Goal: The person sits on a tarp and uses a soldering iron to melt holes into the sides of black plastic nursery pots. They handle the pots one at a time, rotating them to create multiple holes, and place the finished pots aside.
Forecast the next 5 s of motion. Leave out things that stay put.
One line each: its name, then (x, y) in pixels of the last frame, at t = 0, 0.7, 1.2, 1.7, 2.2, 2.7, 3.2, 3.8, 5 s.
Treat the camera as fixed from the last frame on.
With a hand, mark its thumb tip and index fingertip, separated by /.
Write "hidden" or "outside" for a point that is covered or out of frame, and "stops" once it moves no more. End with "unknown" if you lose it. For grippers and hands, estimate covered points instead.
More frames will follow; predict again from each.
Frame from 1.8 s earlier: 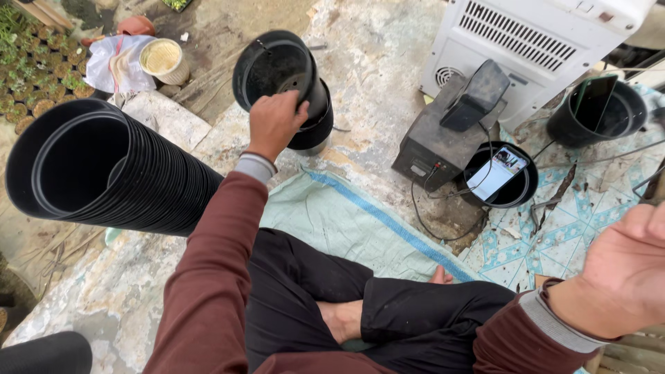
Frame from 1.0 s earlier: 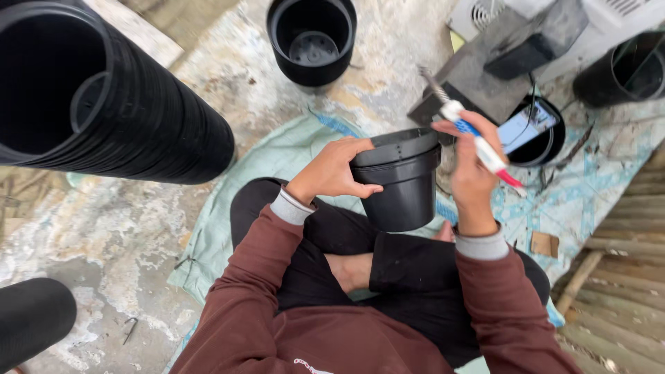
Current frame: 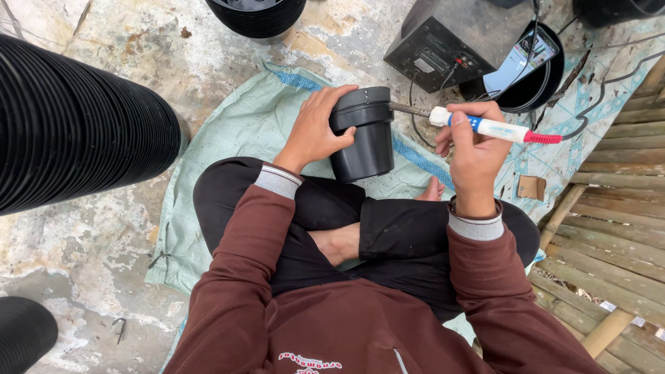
white and blue soldering iron: (473, 124) (449, 130) (444, 132) (439, 132) (436, 132) (427, 128) (417, 126) (466, 123) (488, 101)
dusty black plastic pot: (361, 116) (359, 120) (359, 121) (358, 121) (357, 122) (356, 121) (355, 121) (355, 114) (362, 130)
black plastic nursery pot: (362, 142) (357, 146) (357, 147) (356, 148) (355, 149) (355, 148) (354, 149) (357, 144) (363, 157)
left hand: (352, 133)/(354, 87) (351, 140)/(355, 95) (351, 141)/(355, 96) (349, 142)/(354, 97) (348, 142)/(353, 97) (346, 140)/(349, 96) (345, 141)/(349, 98) (343, 141)/(343, 96) (358, 150)/(350, 111)
right hand: (457, 113)/(455, 110) (428, 121)/(430, 119) (424, 122)/(426, 120) (421, 123)/(423, 121) (413, 125)/(416, 121) (402, 123)/(407, 120) (394, 122)/(399, 120) (443, 112)/(444, 107) (474, 92)/(475, 88)

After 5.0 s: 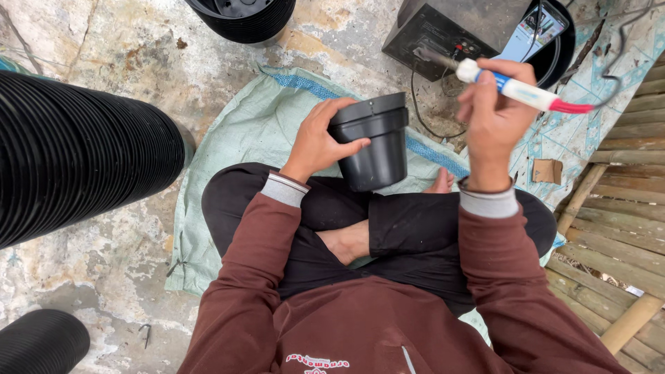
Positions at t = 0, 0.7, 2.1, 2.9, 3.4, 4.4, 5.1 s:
white and blue soldering iron: (497, 82) (446, 125) (428, 117) (419, 115) (478, 82) (470, 99) (439, 125)
left hand: (366, 143)/(355, 104) (364, 133)/(353, 96) (366, 134)/(353, 95) (367, 136)/(354, 98) (347, 134)/(338, 91) (363, 146)/(351, 108) (362, 135)/(347, 96)
right hand: (482, 74)/(483, 70) (426, 115)/(427, 115) (407, 111)/(411, 114) (397, 112)/(404, 115) (481, 72)/(465, 68) (450, 91)/(448, 87) (421, 116)/(420, 113)

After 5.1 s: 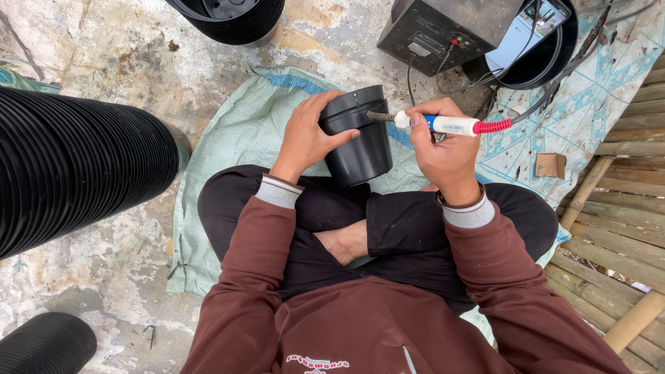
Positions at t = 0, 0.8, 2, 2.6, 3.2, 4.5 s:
white and blue soldering iron: (432, 124) (430, 124) (428, 122) (412, 121) (406, 119) (439, 82)
dusty black plastic pot: (353, 116) (355, 116) (355, 116) (354, 119) hidden (372, 145)
black plastic nursery pot: (356, 145) (358, 145) (357, 144) (356, 147) hidden (386, 184)
right hand: (414, 115)/(413, 112) (414, 115)/(412, 113) (410, 114)/(409, 113) (393, 115)/(395, 118) (387, 114)/(391, 117) (452, 69)/(427, 68)

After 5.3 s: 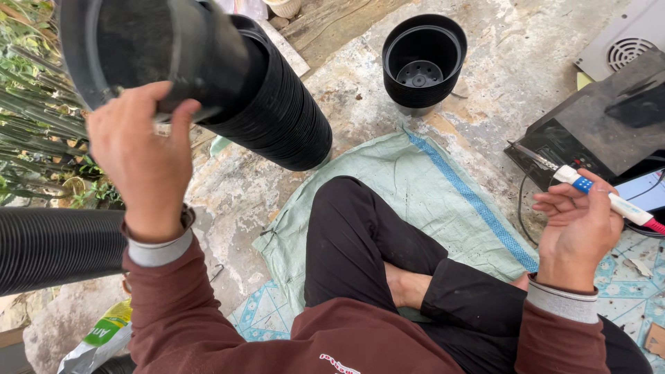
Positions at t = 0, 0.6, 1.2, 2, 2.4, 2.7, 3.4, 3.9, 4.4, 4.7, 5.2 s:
white and blue soldering iron: (584, 185) (578, 185) (582, 186) (634, 216) (628, 224) (604, 214) (578, 207) (564, 211) (550, 208) (572, 203) (578, 165)
dusty black plastic pot: (146, 52) (416, 11) (428, 43) (457, 68) (493, 177) (476, 206) (476, 194) (478, 188) (479, 188) (477, 188) (477, 193)
black plastic nursery pot: (424, 54) (424, 54) (434, 56) (481, 90) (505, 202) (476, 224) (472, 209) (472, 203) (473, 202) (471, 202) (466, 209)
left hand: (191, 110)/(166, 99) (408, 68)/(429, 50) (445, 85)/(438, 76) (434, 89)/(426, 82) (474, 208)/(472, 165) (466, 219)/(479, 185) (467, 175)/(474, 173) (469, 170)/(475, 169) (471, 170)/(479, 169) (470, 170)/(478, 169) (474, 175)/(480, 172)
right hand: (602, 189)/(581, 179) (599, 184)/(579, 173) (600, 185)/(580, 174) (640, 218)/(645, 196) (628, 227)/(640, 205) (594, 202)/(593, 192) (567, 194)/(560, 193) (550, 200)/(547, 196) (534, 196)/(535, 198) (558, 195)/(558, 187) (581, 169)/(566, 141)

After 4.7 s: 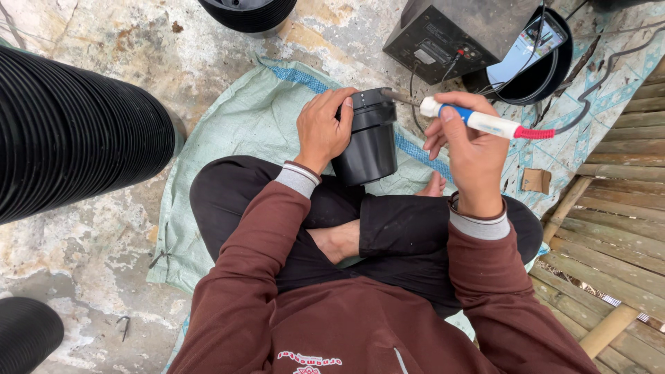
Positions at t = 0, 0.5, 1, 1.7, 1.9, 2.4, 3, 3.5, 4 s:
white and blue soldering iron: (459, 114) (470, 87) (317, 84) (238, 35) (213, 18) outside outside (214, 83) (451, 41)
dusty black plastic pot: (363, 117) (365, 125) (346, 137) (341, 137) (340, 137) (342, 138) (347, 137) (351, 169) (365, 142)
black plastic nursery pot: (365, 145) (365, 152) (350, 163) (341, 167) (341, 168) (342, 169) (346, 169) (352, 183) (362, 168)
left hand: (349, 99)/(356, 94) (355, 105)/(359, 98) (351, 109)/(344, 102) (345, 112)/(346, 104) (345, 113)/(345, 105) (347, 114)/(346, 105) (351, 115)/(352, 104) (368, 118)/(367, 107) (359, 120)/(362, 108)
right hand: (446, 110)/(442, 99) (476, 94)/(451, 56) (313, 94)/(291, 49) (223, 32)/(215, 33) (199, 10)/(214, 44) outside outside (185, 91)/(184, 82) (444, 40)/(421, 5)

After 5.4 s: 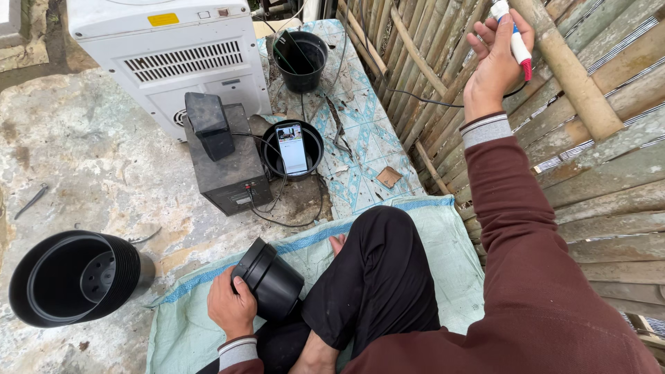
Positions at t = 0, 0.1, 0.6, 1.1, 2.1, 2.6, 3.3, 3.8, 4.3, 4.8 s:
white and blue soldering iron: (511, 31) (511, 30) (510, 32) (512, 31) (483, 86) (382, 123) (270, 191) (283, 202) (278, 205) (266, 202)
left hand: (237, 272)/(234, 260) (237, 272)/(234, 260) (237, 272)/(234, 260) (238, 272)/(234, 260) (240, 272)/(236, 260) (271, 283)/(243, 264) (261, 267)/(230, 250) stops
right hand: (515, 5)/outside (514, 3)/outside (510, 5)/outside (510, 8)/outside (499, 77)/(482, 74) (397, 117)/(379, 117) (257, 194)/(259, 189) (269, 203)/(276, 204) (266, 211)/(267, 204) (263, 212)/(252, 200)

